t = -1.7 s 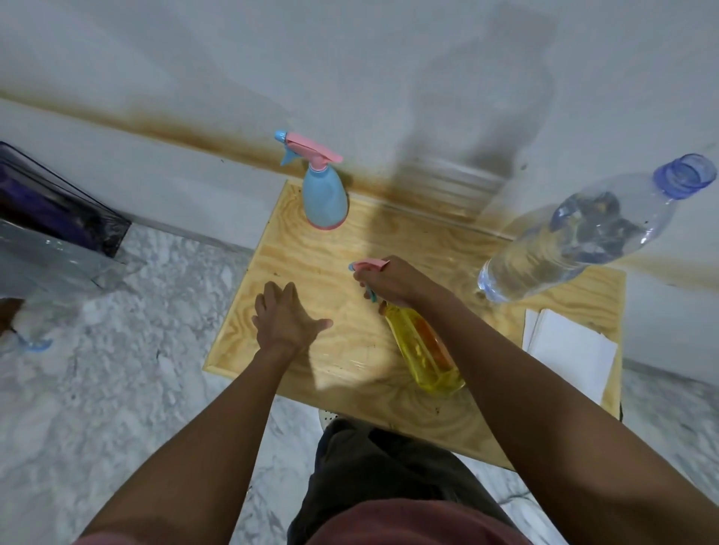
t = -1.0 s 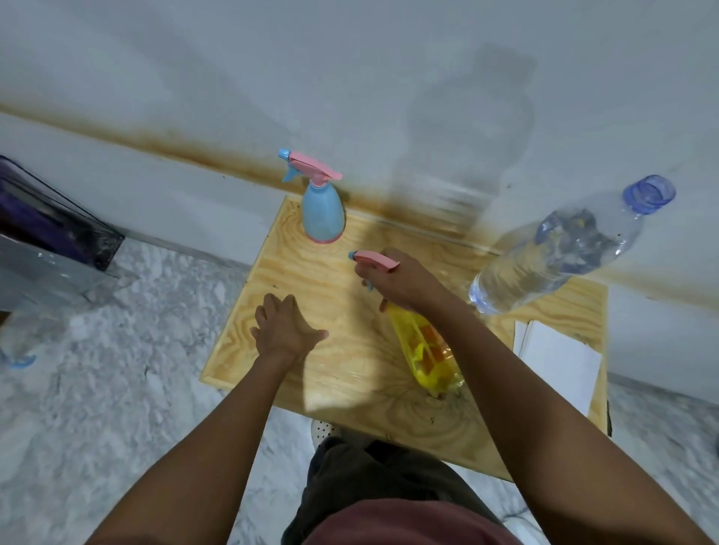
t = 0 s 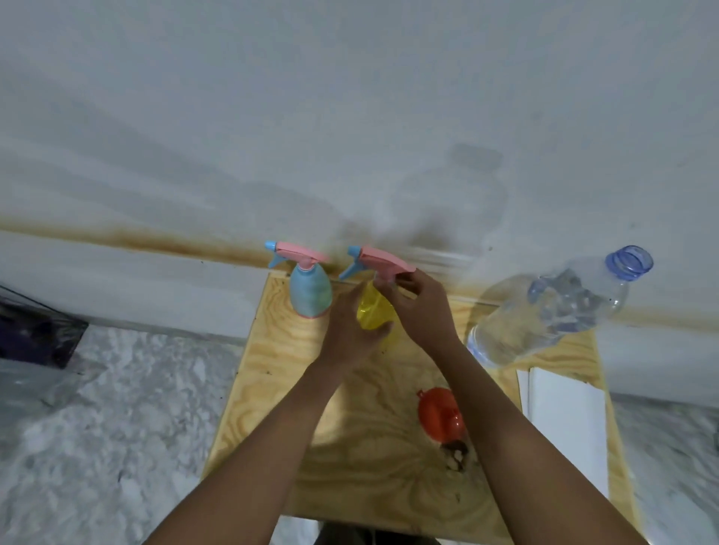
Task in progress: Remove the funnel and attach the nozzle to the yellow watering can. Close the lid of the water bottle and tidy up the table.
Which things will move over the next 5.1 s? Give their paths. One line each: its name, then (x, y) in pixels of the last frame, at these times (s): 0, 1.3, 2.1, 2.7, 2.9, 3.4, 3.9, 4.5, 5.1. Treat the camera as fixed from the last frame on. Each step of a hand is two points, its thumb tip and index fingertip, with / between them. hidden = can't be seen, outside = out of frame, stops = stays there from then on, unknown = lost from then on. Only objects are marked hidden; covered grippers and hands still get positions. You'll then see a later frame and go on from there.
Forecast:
blue bottle cap: hidden hidden (512, 432) (619, 328) (630, 254) (592, 248) stops
left hand: (390, 326)/(369, 287) (388, 308)/(363, 275) (626, 327)/(563, 255) (617, 319)/(580, 269) (617, 318)/(583, 267) (618, 318)/(582, 267) (619, 319)/(576, 266) (616, 318)/(570, 263) (615, 319)/(575, 266)
right hand: (378, 282)/(383, 271) (396, 296)/(405, 278) (508, 441)/(510, 418) (639, 351)/(646, 323) (683, 284)/(682, 247) (617, 270)/(639, 249) (616, 262)/(610, 238) (630, 266)/(636, 243) (611, 268)/(611, 237)

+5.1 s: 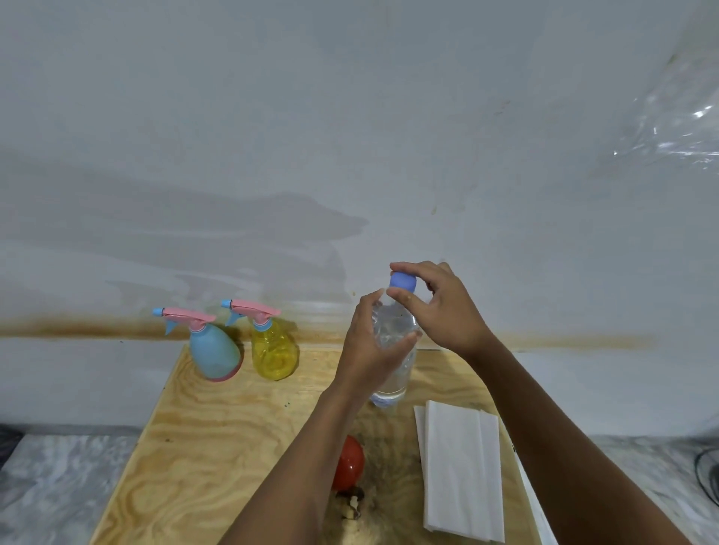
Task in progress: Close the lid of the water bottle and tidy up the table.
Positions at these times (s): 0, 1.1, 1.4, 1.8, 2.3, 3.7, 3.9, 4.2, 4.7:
clear plastic water bottle: (394, 340) (394, 337) (394, 335) (391, 327) (373, 309) (366, 308) stops
blue bottle cap: (403, 281) (403, 283) (403, 282) (397, 271) (377, 257) (369, 251) stops
red funnel: (349, 462) (349, 462) (340, 458) (334, 421) (326, 367) stops
white paper tissue sheet: (463, 470) (463, 470) (463, 470) (463, 470) (463, 470) (463, 470) (463, 470) (460, 465) (465, 448)
left hand: (418, 331)/(388, 294) (376, 413)/(337, 365) (353, 468)/(335, 442) (336, 420)/(327, 408) (328, 362)/(321, 356) (393, 465)/(367, 421) stops
right hand: (390, 288)/(387, 265) (385, 357)/(408, 320) (368, 363)/(400, 330) (370, 342)/(396, 317) (352, 323)/(379, 302) (471, 463)/(488, 457) (479, 462)/(497, 458) (497, 465)/(496, 469) (487, 429)/(482, 425)

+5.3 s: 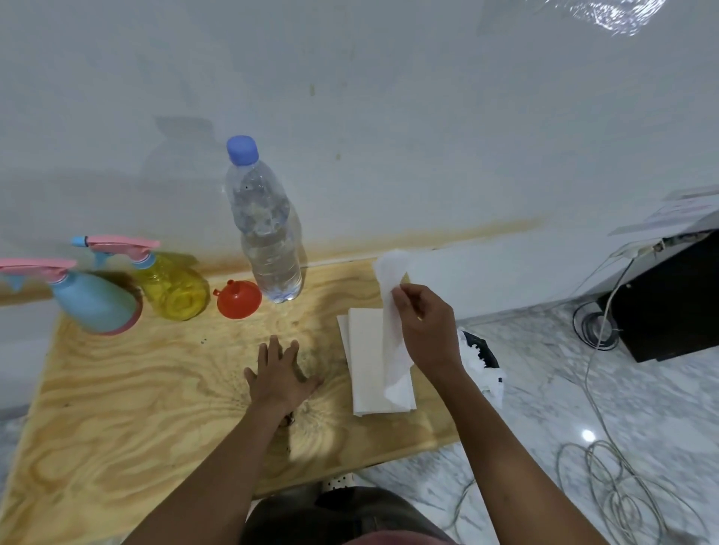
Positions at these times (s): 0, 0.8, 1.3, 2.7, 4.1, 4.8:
white paper tissue sheet: (394, 326) (387, 315) (392, 324) (175, 388) (135, 360) (111, 364)
left hand: (322, 375)/(293, 339) (313, 354)/(303, 328) (356, 379)/(365, 361) (109, 400)/(106, 396) (109, 455)/(68, 415) (107, 455)/(66, 414)
right hand: (398, 289)/(394, 289) (401, 281)/(397, 283) (402, 286)/(399, 289) (171, 365)/(159, 355) (152, 382)/(127, 361) (120, 370)/(99, 354)

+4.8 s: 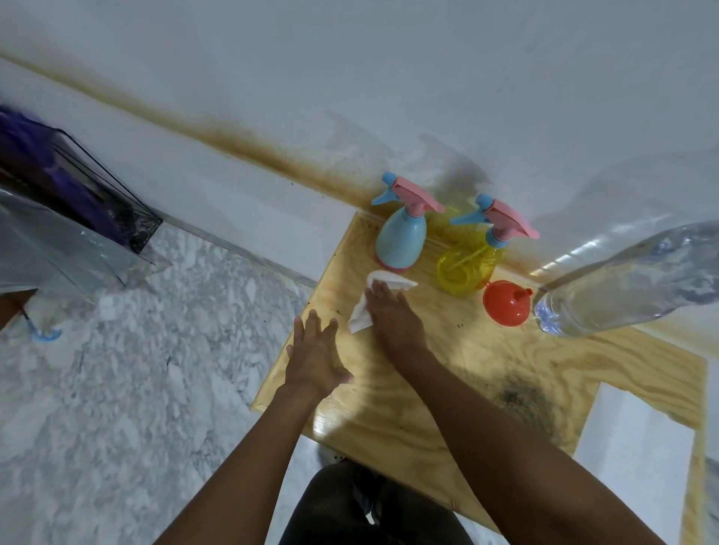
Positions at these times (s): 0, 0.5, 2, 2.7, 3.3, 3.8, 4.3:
white paper tissue sheet: (376, 294) (381, 340) outside outside outside outside outside
left hand: (353, 377)/(332, 317) (353, 375)/(332, 317) (642, 457)/(629, 404) (681, 520)/(651, 454) (649, 501)/(636, 456) (653, 504)/(639, 456) outside/(706, 464)
right hand: (382, 306)/(371, 280) (379, 376)/(370, 356) outside outside outside outside outside

